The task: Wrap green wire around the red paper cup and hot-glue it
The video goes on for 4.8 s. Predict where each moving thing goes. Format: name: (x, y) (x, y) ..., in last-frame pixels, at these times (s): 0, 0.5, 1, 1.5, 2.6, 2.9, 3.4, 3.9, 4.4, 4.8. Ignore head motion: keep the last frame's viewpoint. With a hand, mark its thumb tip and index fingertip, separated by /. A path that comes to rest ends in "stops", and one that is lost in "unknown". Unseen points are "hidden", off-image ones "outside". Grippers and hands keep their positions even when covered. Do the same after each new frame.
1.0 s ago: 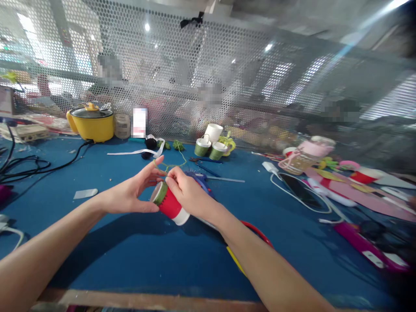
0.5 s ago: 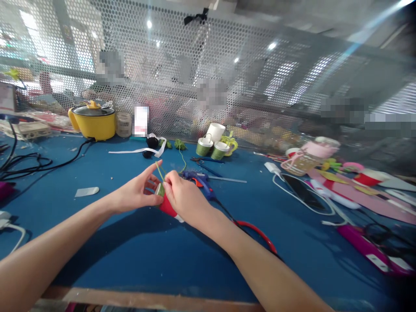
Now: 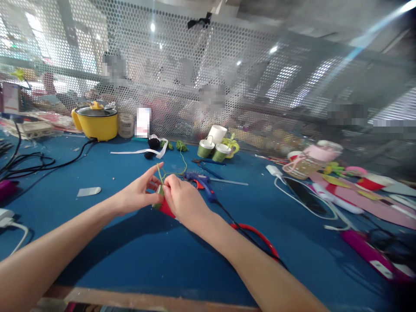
red paper cup: (166, 205) (170, 205) (180, 218) (180, 202) (168, 196) stops
green wire strand: (161, 175) (162, 174) (159, 178) (154, 182) (148, 174) (147, 174) (148, 174) stops
blue hot glue gun: (202, 182) (202, 182) (198, 180) (196, 178) (199, 192) (198, 193) (198, 192) (199, 193) (198, 194) (202, 189)
left hand: (163, 198)/(164, 164) (164, 201)/(166, 163) (168, 214)/(176, 173) (169, 201)/(161, 153) (160, 193)/(156, 152) (160, 193)/(157, 152) (159, 195)/(158, 153) (158, 197)/(159, 153) (158, 197)/(159, 154) (158, 200)/(163, 156)
right hand: (165, 186)/(164, 189) (167, 184)/(167, 188) (151, 161)/(151, 162) (202, 176)/(207, 179) (195, 199)/(191, 200) (196, 199)/(191, 202) (198, 197)/(193, 201) (199, 197)/(193, 202) (198, 200)/(193, 204) (198, 195)/(192, 199)

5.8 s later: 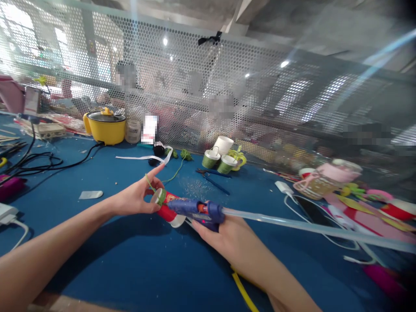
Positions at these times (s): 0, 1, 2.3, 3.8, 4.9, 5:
red paper cup: (168, 211) (169, 210) (170, 208) (176, 218) (178, 225) (177, 224)
green wire strand: (150, 183) (150, 184) (150, 184) (170, 178) (176, 180) (175, 183)
blue hot glue gun: (198, 209) (202, 202) (204, 190) hidden (208, 196) (208, 196)
left hand: (160, 207)/(164, 164) (159, 209)/(166, 164) (157, 210)/(164, 163) (163, 218)/(170, 164) (164, 226)/(173, 167) (166, 225)/(173, 168)
right hand: (199, 216)/(191, 220) (199, 212)/(198, 222) (197, 202)/(201, 206) (173, 185)/(179, 193) (173, 192)/(178, 201) (173, 193)/(178, 201)

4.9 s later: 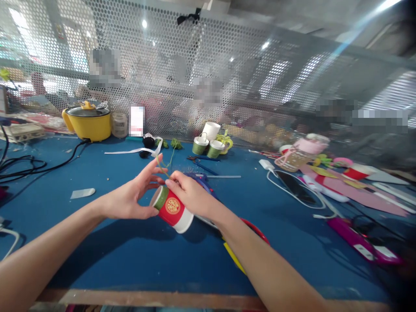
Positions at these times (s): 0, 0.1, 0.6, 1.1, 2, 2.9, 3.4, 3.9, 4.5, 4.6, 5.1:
red paper cup: (172, 209) (171, 208) (166, 209) (165, 208) (164, 207) (170, 206) (173, 204) (172, 198) (171, 194) (169, 193) (164, 195)
green wire strand: (167, 168) (166, 171) (161, 176) (160, 176) (162, 175) (159, 178) (150, 181) (147, 181) (144, 178) stops
blue hot glue gun: (201, 179) (201, 179) (201, 179) (201, 179) (201, 179) (201, 179) (201, 179) (194, 179) (204, 165) (203, 170) (198, 192)
left hand: (159, 211)/(162, 155) (161, 210)/(163, 157) (164, 203)/(163, 165) (163, 205)/(162, 165) (160, 203)/(163, 166) (162, 203)/(166, 168) (164, 203)/(162, 158) (163, 198)/(155, 153) (160, 197)/(155, 150) (159, 195)/(154, 150) (157, 193)/(153, 152)
right hand: (166, 179)/(171, 187) (166, 181)/(171, 188) (164, 186)/(164, 189) (162, 187)/(163, 191) (163, 185)/(163, 190) (151, 160)/(155, 165) (162, 139)/(165, 149) (204, 188)/(203, 188) (196, 175)/(202, 182) (194, 184)/(197, 189) (194, 200)/(193, 205)

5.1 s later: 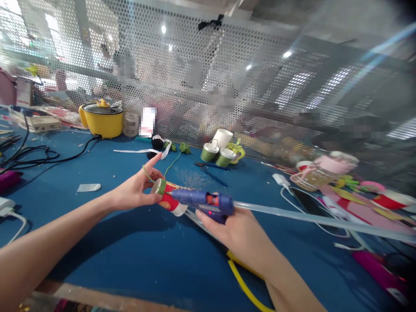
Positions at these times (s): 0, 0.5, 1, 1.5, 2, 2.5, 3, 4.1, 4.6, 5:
left hand: (162, 196)/(162, 154) (162, 198)/(163, 154) (160, 201)/(164, 154) (160, 203)/(167, 155) (160, 203)/(168, 156) (160, 204)/(168, 156) (160, 201)/(165, 155) (160, 205)/(166, 156) (159, 201)/(164, 155) (159, 200)/(164, 153)
right hand: (200, 209)/(198, 214) (202, 207)/(195, 207) (203, 206)/(197, 207) (203, 205)/(204, 215) (203, 205)/(203, 215) (205, 207)/(199, 210) (201, 212)/(194, 212) (201, 200)/(195, 203) (204, 206)/(195, 208) (201, 208)/(197, 211)

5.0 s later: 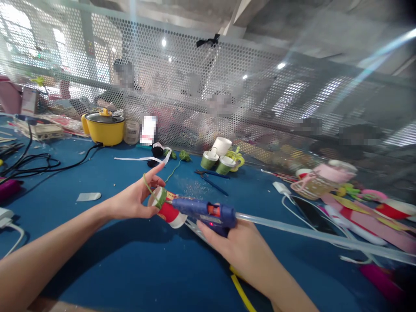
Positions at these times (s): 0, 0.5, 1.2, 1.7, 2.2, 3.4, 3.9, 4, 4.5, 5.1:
red paper cup: (168, 210) (171, 209) (165, 205) (167, 207) (173, 215) (167, 215) (168, 216) (169, 216) (169, 217) (166, 219)
green wire strand: (148, 185) (149, 186) (148, 181) (160, 173) (167, 175) (168, 182) (168, 182) (168, 181) (169, 181) (167, 185)
blue hot glue gun: (207, 211) (208, 195) (197, 194) hidden hidden (206, 198) stops
left hand: (159, 210)/(164, 162) (159, 212)/(164, 162) (155, 209)/(159, 161) (158, 210)/(162, 162) (161, 216)/(167, 163) (164, 212)/(167, 173) (161, 210)/(166, 173) (161, 212)/(166, 172) (162, 212)/(168, 172) (164, 212)/(169, 176)
right hand: (201, 219)/(197, 223) (201, 204)/(204, 212) (201, 190)/(205, 193) (161, 181)/(166, 188) (168, 181)/(176, 190) (168, 193)/(169, 196) (167, 194)/(169, 198) (168, 193)/(169, 198) (169, 192)/(170, 197) (165, 196)/(166, 199)

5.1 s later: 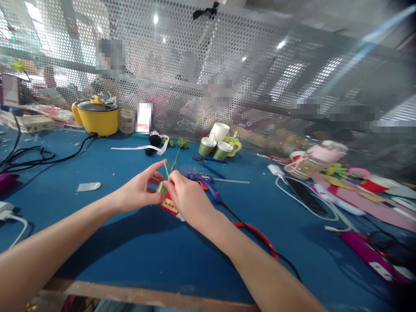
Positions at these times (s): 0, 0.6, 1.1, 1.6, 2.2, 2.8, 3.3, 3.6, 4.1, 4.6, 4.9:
red paper cup: (168, 203) (179, 214) (180, 202) (176, 191) (171, 194) (166, 192) (166, 193) (167, 194) (166, 194) (165, 192) (168, 194)
green wire strand: (167, 171) (168, 170) (159, 174) (156, 169) (153, 171) stops
blue hot glue gun: (205, 181) (205, 181) (205, 181) (205, 181) (207, 176) (196, 195) (197, 195) (197, 194) (196, 196) (195, 198) (199, 190)
left hand: (166, 197)/(169, 163) (166, 213)/(179, 180) (167, 200)/(164, 150) (164, 192)/(162, 146) (159, 195)/(160, 151) (159, 193)/(159, 150) (159, 193)/(159, 150) (158, 195)/(162, 152) stops
right hand: (165, 181)/(167, 184) (157, 136)/(159, 141) (179, 143)/(181, 151) (210, 190)/(208, 191) (197, 189)/(196, 191) (194, 200)/(195, 206) (195, 200)/(199, 206) (196, 199)/(197, 204) (196, 203)/(198, 210) (194, 205)/(197, 212) (201, 197)/(194, 199)

